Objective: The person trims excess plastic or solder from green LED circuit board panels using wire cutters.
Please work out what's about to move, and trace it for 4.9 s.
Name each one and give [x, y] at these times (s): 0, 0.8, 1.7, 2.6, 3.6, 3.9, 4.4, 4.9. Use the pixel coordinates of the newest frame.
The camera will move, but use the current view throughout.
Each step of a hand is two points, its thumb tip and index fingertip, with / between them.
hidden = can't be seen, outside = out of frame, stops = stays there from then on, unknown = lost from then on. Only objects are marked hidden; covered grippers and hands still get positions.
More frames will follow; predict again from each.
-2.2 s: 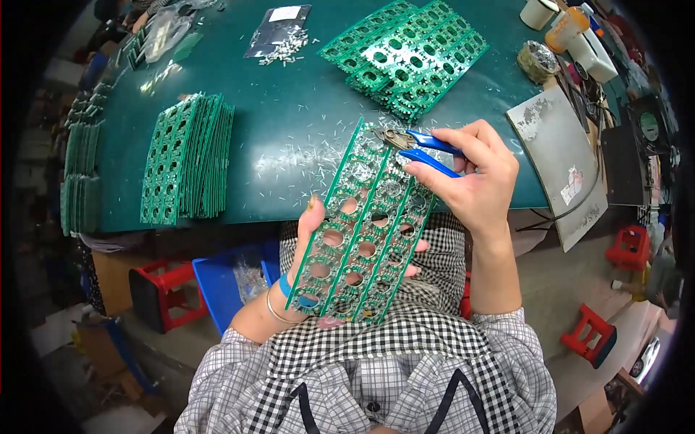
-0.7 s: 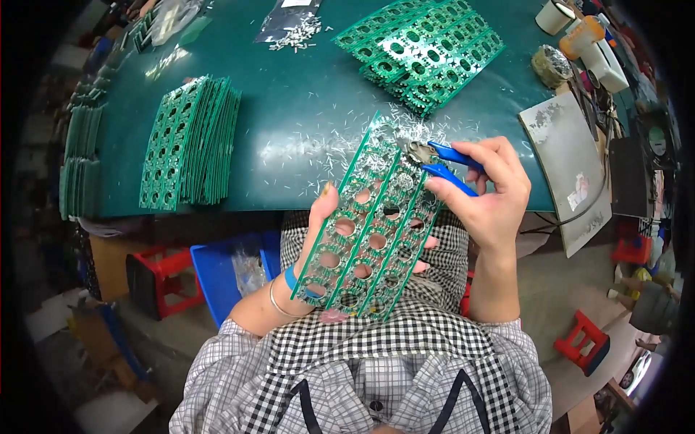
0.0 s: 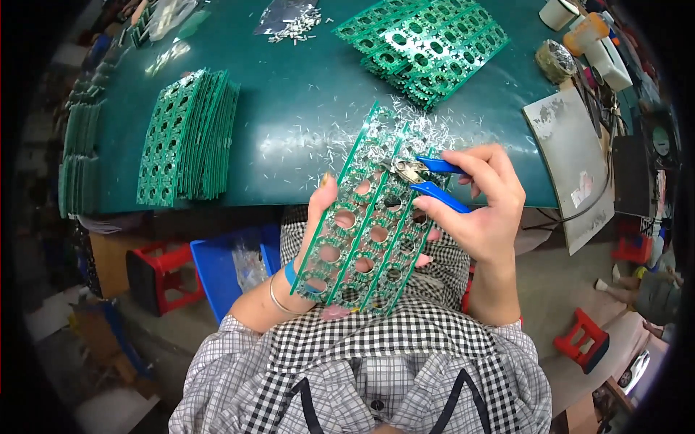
blue-handled wire cutters: [427, 177] [410, 187] [408, 195] [397, 202] [402, 215] [399, 219] [394, 226] [399, 236]
left hand: [327, 159]/[416, 177] [329, 164]/[414, 180] [327, 156]/[388, 172] [324, 157]/[389, 168] [330, 156]/[389, 165] [323, 161]/[390, 168] [334, 153]/[395, 164] [326, 151]/[401, 157]
right hand: [422, 198]/[448, 155] [410, 207]/[434, 165] [404, 216]/[429, 172] [396, 223]/[418, 178] [401, 237]/[423, 186] [399, 240]/[419, 193] [393, 249]/[412, 199] [397, 260]/[415, 209]

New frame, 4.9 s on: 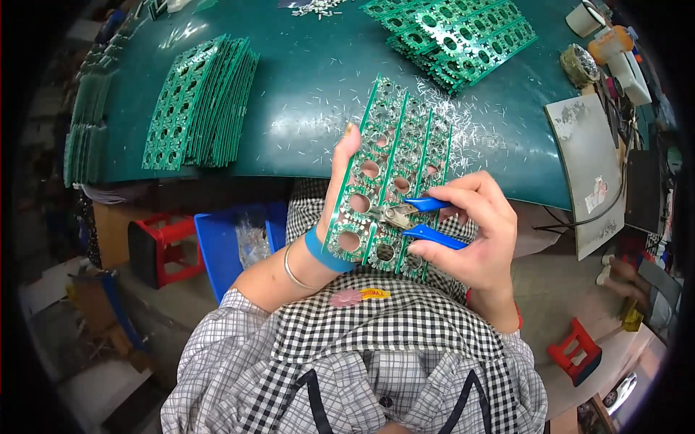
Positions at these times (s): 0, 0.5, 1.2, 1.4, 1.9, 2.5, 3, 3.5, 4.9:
blue-handled wire cutters: [416, 218] [417, 221] [417, 235] [412, 244] [409, 247] [480, 144] [475, 144] [528, 149] [473, 161]
green LED circuit board panel: [393, 178] [394, 175] [394, 172] [393, 170] [395, 167] [189, 81] [188, 90] [178, 100] [178, 100]
green LED circuit board panel: [471, 28] [471, 28] [471, 28] [471, 28] [471, 28] [471, 28] [471, 28] [472, 23] [349, 180]
left hand: [346, 123]/[423, 138] [350, 117]/[431, 132] [353, 114]/[433, 128] [352, 111]/[434, 127] [352, 109]/[431, 124] [228, 112]/[176, 41] [207, 94]/[171, 60] [508, 72]/[495, 1] [295, 121]/[402, 140]
right hand: [411, 243]/[435, 190] [411, 249]/[435, 194] [413, 261]/[437, 202] [410, 272]/[432, 213] [409, 271]/[431, 215] [473, 159]/[494, 136] [466, 158]/[486, 137] [517, 154]/[529, 137] [466, 178]/[495, 147]

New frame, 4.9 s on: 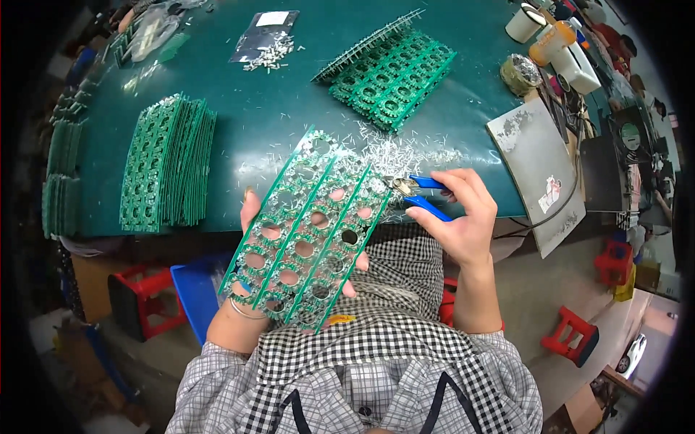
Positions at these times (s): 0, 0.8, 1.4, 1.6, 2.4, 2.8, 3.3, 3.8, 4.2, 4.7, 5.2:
blue-handled wire cutters: [418, 192] [413, 200] [418, 199] [411, 203] [404, 215] [400, 219] [403, 220] [401, 223] [391, 234] [393, 243] [394, 247]
green LED circuit board panel: [307, 228] [306, 227] [313, 227] [314, 227] [319, 224] stops
left hand: [253, 181]/[349, 185] [250, 179]/[350, 184] [257, 175]/[355, 183] [258, 174]/[360, 190] [262, 174]/[362, 185] [259, 176]/[356, 180] [262, 174]/[347, 171] [266, 174]/[345, 168] [273, 177]/[350, 179] [272, 173]/[357, 172] [269, 174]/[355, 175]
right hand: [414, 209]/[437, 175] [409, 218]/[430, 183] [411, 219]/[432, 186] [405, 218]/[426, 184] [402, 233]/[421, 195] [398, 236]/[416, 198] [400, 240]/[419, 200] [399, 242]/[417, 208] [391, 250]/[408, 214] [392, 263]/[408, 221] [391, 268]/[407, 225]

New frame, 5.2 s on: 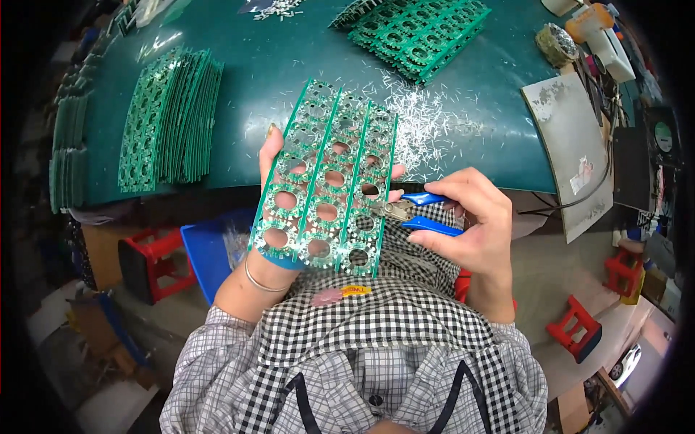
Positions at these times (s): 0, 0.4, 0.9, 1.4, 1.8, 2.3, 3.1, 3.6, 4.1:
blue-handled wire cutters: [416, 212] [412, 209] [410, 218] [406, 224] [419, 219] [407, 236] [393, 233] [401, 212] [388, 223]
green LED circuit board panel: [331, 174] [331, 170] [330, 164] [328, 159] [328, 160] [327, 158] [339, 156] [339, 159] [344, 162]
left hand: [276, 122]/[376, 126] [274, 120]/[372, 123] [269, 112]/[374, 117] [266, 112]/[367, 113] [268, 112]/[368, 113] [265, 112]/[361, 109] [279, 113]/[378, 116] [278, 113]/[381, 117] [284, 115]/[385, 121]
right hand: [411, 235]/[432, 187] [409, 234]/[430, 188] [409, 241]/[428, 194] [406, 247]/[425, 196] [412, 247]/[433, 197] [409, 258]/[423, 208] [395, 251]/[411, 203] [401, 240]/[422, 185] [389, 247]/[407, 194]

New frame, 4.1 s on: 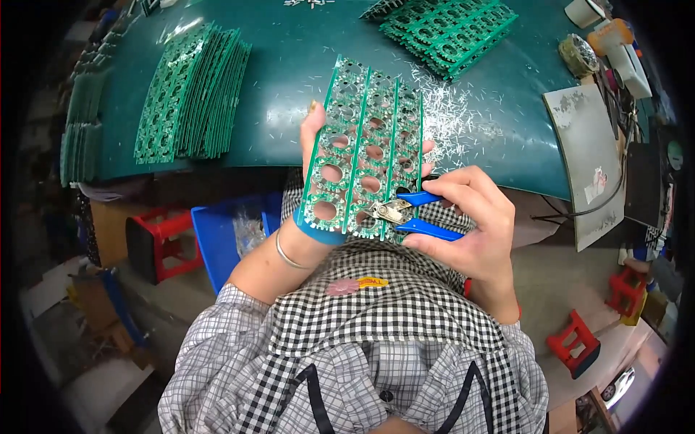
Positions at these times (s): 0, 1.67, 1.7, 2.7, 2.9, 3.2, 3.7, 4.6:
blue-handled wire cutters: [409, 213] [431, 188] [430, 188] [446, 173] [440, 172] [442, 172] [439, 160] [459, 143]
green LED circuit board panel: [370, 149] [379, 160] [379, 160] [382, 166] [383, 167] [384, 168] [385, 171] [382, 174]
left hand: [313, 97]/[412, 112] [330, 107]/[401, 129] [331, 108]/[400, 130] [321, 113]/[407, 134] [326, 113]/[409, 137] [338, 112]/[415, 134] [337, 114]/[426, 137] [341, 114]/[430, 137]
right hand: [409, 237]/[431, 185] [427, 208]/[448, 164] [427, 208]/[448, 164] [438, 193]/[463, 156] [434, 191]/[460, 153] [438, 189]/[462, 156] [436, 179]/[459, 142] [449, 163]/[475, 135]

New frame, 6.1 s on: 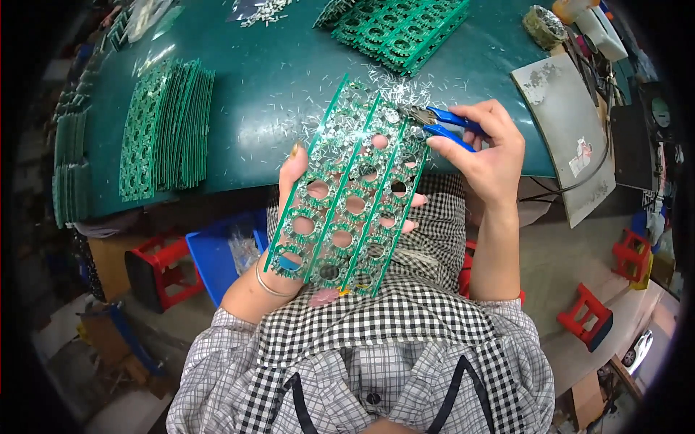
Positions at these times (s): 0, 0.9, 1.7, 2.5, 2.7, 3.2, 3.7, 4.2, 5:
blue-handled wire cutters: [437, 122] [412, 105] [418, 125] [400, 144] [399, 147] [389, 153] [398, 153] [387, 168] [376, 185]
left hand: [291, 134]/[390, 138] [309, 137]/[399, 145] [310, 136]/[398, 144] [310, 139]/[400, 148] [306, 135]/[397, 147] [308, 138]/[395, 149] [299, 139]/[394, 143] [307, 136]/[385, 137] [301, 128]/[376, 128]
right hand: [430, 142]/[452, 111] [410, 122]/[435, 91] [413, 145]/[435, 108] [398, 166]/[421, 119] [398, 169]/[422, 127] [389, 176]/[413, 129] [393, 179]/[416, 133] [388, 192]/[407, 146] [378, 207]/[396, 157]

